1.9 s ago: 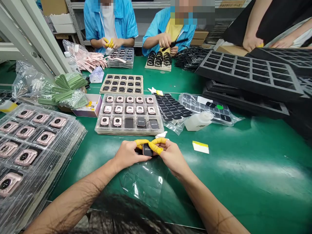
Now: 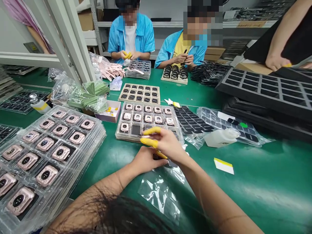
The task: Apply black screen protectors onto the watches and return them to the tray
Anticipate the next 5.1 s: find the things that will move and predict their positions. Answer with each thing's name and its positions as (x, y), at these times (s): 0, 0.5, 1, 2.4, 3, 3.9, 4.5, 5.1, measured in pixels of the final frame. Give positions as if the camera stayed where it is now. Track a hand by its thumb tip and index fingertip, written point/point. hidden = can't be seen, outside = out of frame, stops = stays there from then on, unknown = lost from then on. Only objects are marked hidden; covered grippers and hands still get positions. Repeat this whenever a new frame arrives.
pink smartwatch body: (146, 137) (164, 156) (163, 155) (165, 155) (161, 149) (166, 157) (166, 158) (168, 160)
black screen protector: hidden hidden (173, 163) (174, 155) (175, 154) (167, 157) (167, 158) (169, 160)
left hand: (168, 163)/(164, 159) (171, 168)/(165, 150) (170, 167)/(164, 149) (172, 165)/(164, 148) (171, 159)/(161, 144) (169, 166)/(164, 149) (172, 171)/(166, 151) (175, 175)/(168, 152)
right hand: (140, 139)/(144, 137) (165, 154)/(165, 155) (188, 154)/(184, 151) (178, 158)/(176, 146) (182, 153)/(182, 153) (171, 155)/(171, 154) (168, 159)/(172, 149) (172, 154)/(171, 148)

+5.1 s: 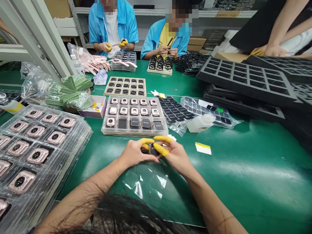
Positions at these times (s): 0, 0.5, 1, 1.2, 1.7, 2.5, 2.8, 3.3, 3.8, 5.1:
pink smartwatch body: (154, 150) (121, 121) stops
pink smartwatch body: (110, 122) (110, 122) (125, 127) (153, 142) (151, 147) (151, 146) (151, 145) (148, 149) (151, 145) (155, 152)
white cleaning cloth: (171, 138) (171, 138) (171, 138) (171, 138) (171, 138) (180, 137) (153, 141) (153, 142) (159, 142) (170, 142)
black screen protector: (154, 150) (140, 137) (127, 126) (123, 123) stops
left hand: (160, 162)/(154, 143) (152, 152)/(150, 152) unknown
right hand: (156, 144)/(156, 138) (118, 119)/(118, 119) (117, 126)/(121, 126) (150, 142)/(154, 137) (174, 142)/(174, 141) (176, 136)/(172, 135) (154, 145)/(149, 144) (157, 145)/(150, 146) (153, 142)/(153, 144) (177, 134)/(176, 134)

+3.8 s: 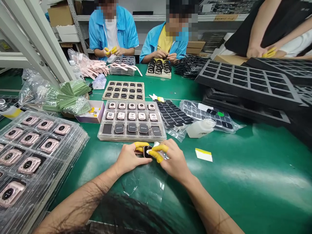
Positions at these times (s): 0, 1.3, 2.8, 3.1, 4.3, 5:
pink smartwatch body: (148, 151) (152, 158) (149, 153) (150, 155) (105, 128) (106, 129)
white cleaning cloth: (155, 148) (167, 148) stops
clear plastic backing sheet: (145, 184) (145, 184) (145, 184) (145, 184) (197, 189) (204, 195)
black screen protector: hidden (171, 139) (150, 154) (151, 154) (105, 128) (106, 128)
left hand: (152, 161)/(149, 146) (153, 166)/(153, 152) (152, 163)/(150, 147) (151, 165)/(151, 149) (172, 179)/(179, 175) (107, 117)/(108, 115)
right hand: (150, 149)/(149, 151) (173, 140)/(173, 140) (150, 153)/(155, 145) (146, 152)/(147, 144) (101, 131)/(102, 125) (180, 115)/(185, 111)

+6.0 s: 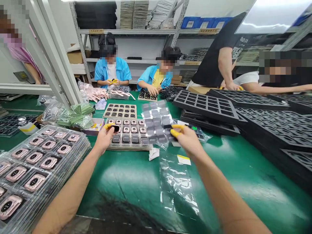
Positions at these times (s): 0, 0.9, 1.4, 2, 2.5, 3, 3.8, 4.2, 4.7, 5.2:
pink smartwatch body: (115, 129) (134, 161) (135, 159) (125, 148) (126, 154) (134, 157) stops
white cleaning cloth: (154, 153) (154, 153) (154, 153) (154, 153) (154, 155) (154, 156) (162, 155) (178, 147) (185, 129) (185, 132)
sheet of black screen protectors: (158, 122) (131, 197) (131, 197) (146, 187) (142, 173) (135, 174) stops
left hand: (113, 126)/(115, 125) (136, 169)/(138, 158) (138, 167)/(135, 154) (129, 155)/(126, 143) (130, 163)/(131, 149) (138, 164)/(135, 153) (138, 162)/(136, 151) stops
right hand: (170, 132)/(169, 129) (139, 160)/(138, 162) (153, 172)/(153, 166) (147, 172)/(151, 167) (148, 159)/(154, 156) (154, 155)/(152, 153) (165, 155)/(166, 154) (180, 138)/(177, 140) (183, 130)/(184, 128) (186, 132)/(183, 131)

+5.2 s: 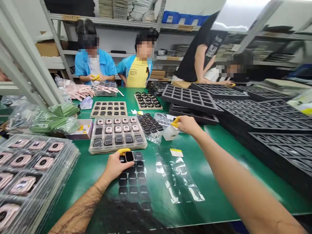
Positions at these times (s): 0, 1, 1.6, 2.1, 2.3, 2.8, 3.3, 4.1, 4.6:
pink smartwatch body: (129, 157) (129, 158) (129, 158) (129, 158) (129, 159) (130, 158) (127, 156) (123, 150) (131, 158)
white cleaning cloth: (175, 125) hidden (134, 157) (135, 156) (132, 158) (149, 154) hidden hidden hidden
sheet of black screen protectors: (134, 182) (134, 182) (134, 182) (134, 182) (134, 182) (134, 182) (133, 176) (132, 177) (131, 187)
black screen protector: hidden hidden hidden hidden hidden (140, 155) (137, 151) (135, 152) (131, 158)
left hand: (132, 162)/(129, 151) (133, 166)/(132, 155) (133, 165)/(130, 154) (132, 164)/(130, 154) (132, 165)/(130, 154) (133, 164)/(130, 153) (129, 159)/(127, 150) (130, 155)/(124, 146) (132, 165)/(131, 153)

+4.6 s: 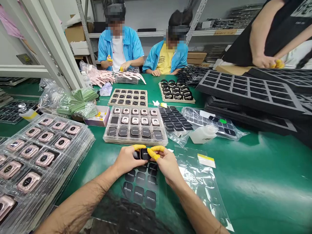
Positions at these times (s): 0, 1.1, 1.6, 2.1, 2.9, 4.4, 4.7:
pink smartwatch body: (145, 154) (145, 155) (142, 138) (114, 120) stops
pink smartwatch body: (125, 120) (125, 120) (125, 120) (128, 121) (144, 151) (145, 154) (141, 156)
white cleaning cloth: hidden (170, 155) (170, 155) (170, 155) (170, 155) (147, 153) (140, 155)
black screen protector: (145, 154) (145, 155) (142, 137) (114, 120) stops
right hand: (144, 151)/(149, 151) (144, 152)/(148, 148) (140, 134)/(140, 132) (127, 122)/(128, 122) (142, 153)/(144, 146) (152, 155)/(149, 155) (146, 155)/(142, 155)

